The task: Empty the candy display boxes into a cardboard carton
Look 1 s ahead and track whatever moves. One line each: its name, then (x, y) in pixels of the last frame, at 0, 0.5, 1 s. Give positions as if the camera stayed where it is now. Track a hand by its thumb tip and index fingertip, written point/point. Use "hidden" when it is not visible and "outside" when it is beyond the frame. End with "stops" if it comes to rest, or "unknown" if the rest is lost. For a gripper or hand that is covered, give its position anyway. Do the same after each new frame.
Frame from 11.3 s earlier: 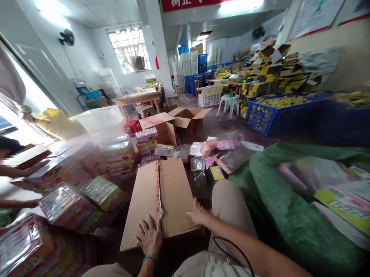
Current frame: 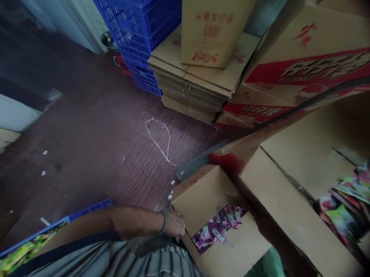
brown cardboard carton of purple candy packets: (219, 223) (213, 212) (229, 213)
left hand: (177, 231)/(175, 232) (170, 208)/(166, 211) (226, 210)/(243, 191)

